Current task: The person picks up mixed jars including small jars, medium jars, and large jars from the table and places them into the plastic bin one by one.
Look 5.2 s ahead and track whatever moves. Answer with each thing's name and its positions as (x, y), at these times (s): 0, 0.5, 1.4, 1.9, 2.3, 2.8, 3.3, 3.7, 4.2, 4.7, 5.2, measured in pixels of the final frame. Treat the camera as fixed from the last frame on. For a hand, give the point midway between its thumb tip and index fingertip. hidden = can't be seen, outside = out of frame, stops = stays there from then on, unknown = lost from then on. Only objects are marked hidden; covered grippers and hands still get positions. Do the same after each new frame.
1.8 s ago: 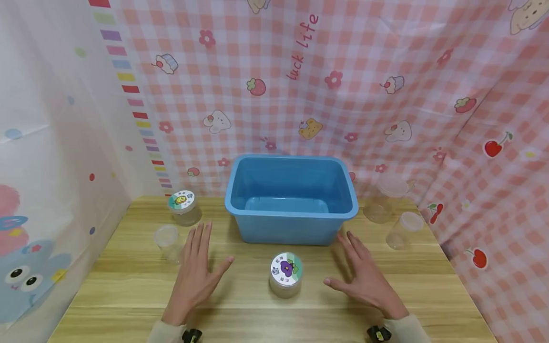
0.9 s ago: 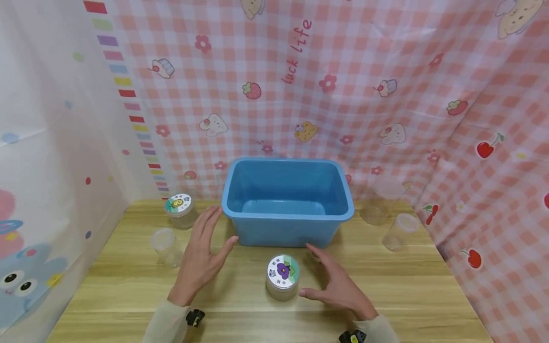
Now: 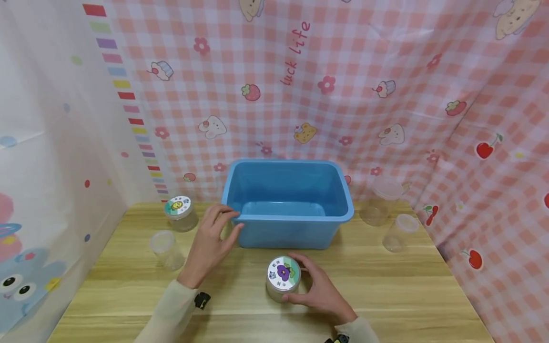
short jar with purple picture on lid: (283, 279) (283, 279) (283, 277) (286, 273) (290, 269) (296, 257) (308, 243) (312, 233) (316, 226) (322, 212) (329, 200)
right hand: (283, 270) (283, 270) (284, 267) (287, 263) (290, 260) (296, 250) (306, 238) (311, 229) (314, 222) (319, 211) (325, 200)

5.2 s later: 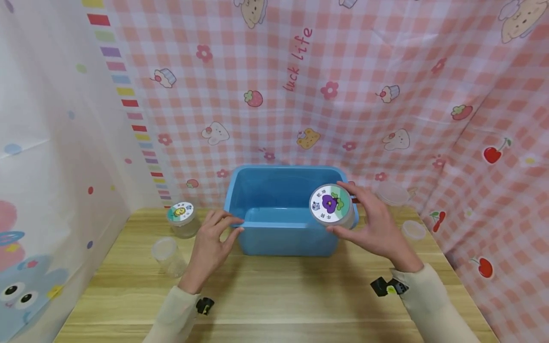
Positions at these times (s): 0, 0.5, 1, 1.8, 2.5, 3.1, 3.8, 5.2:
short jar with purple picture on lid: (333, 207) (333, 200) (330, 201) (294, 217) stops
right hand: (329, 206) (327, 199) (325, 199) (324, 203) (338, 204) (358, 203) (387, 204) (411, 219)

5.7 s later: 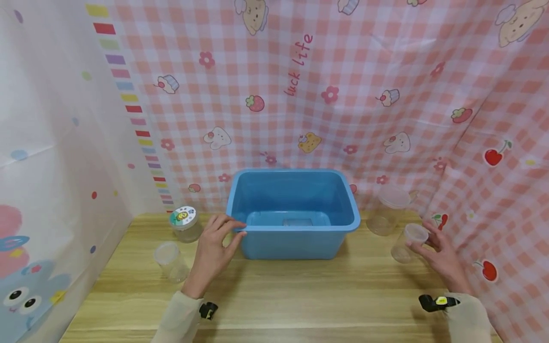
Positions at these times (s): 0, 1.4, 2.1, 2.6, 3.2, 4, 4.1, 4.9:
slim clear plastic jar: (409, 243) (403, 244) (396, 242) (388, 238) (382, 230) (380, 221) (381, 218) (373, 204)
right hand: (409, 228) (401, 232) (395, 227) (388, 224) (379, 219) (378, 210) (378, 208) (369, 196)

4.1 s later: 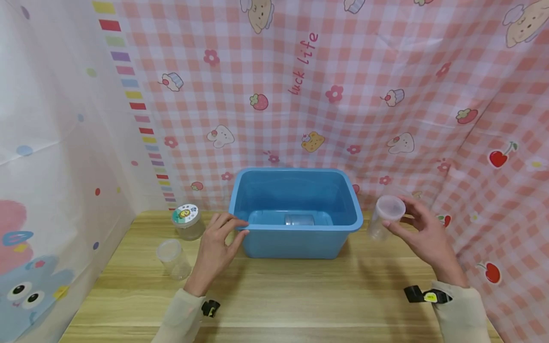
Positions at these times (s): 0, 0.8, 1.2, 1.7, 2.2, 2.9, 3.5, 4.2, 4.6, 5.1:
slim clear plastic jar: (385, 218) (378, 204) (371, 199) (359, 197) (344, 198) (328, 200) (322, 220) stops
right hand: (382, 208) (372, 196) (364, 194) (350, 193) (334, 194) (319, 199) (318, 204) (335, 192) (342, 190) (357, 189)

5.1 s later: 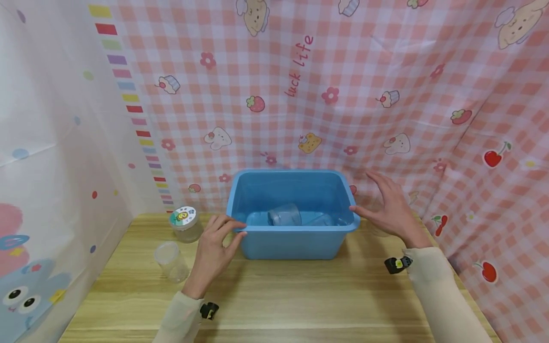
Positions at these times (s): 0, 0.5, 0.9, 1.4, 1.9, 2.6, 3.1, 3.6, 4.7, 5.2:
right hand: (354, 189) (365, 190) (374, 190) (382, 190) (388, 192) (390, 197) (386, 199) stops

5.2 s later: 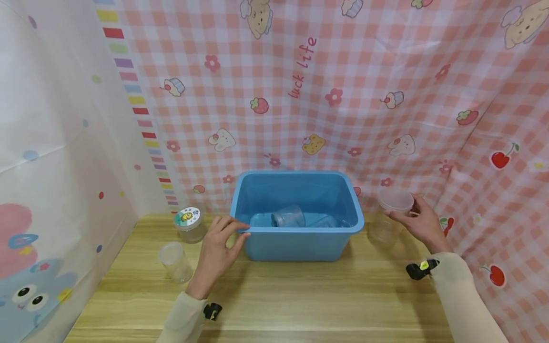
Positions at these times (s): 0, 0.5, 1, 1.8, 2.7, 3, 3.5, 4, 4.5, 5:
large clear plastic jar: (389, 215) (387, 215) (388, 212) (390, 202) (381, 189) (376, 186) (358, 185) (334, 188) (320, 197) (310, 215)
right hand: (389, 201) (387, 199) (390, 197) (388, 190) (375, 182) (369, 180) (349, 181) (327, 187) (314, 196) (309, 205)

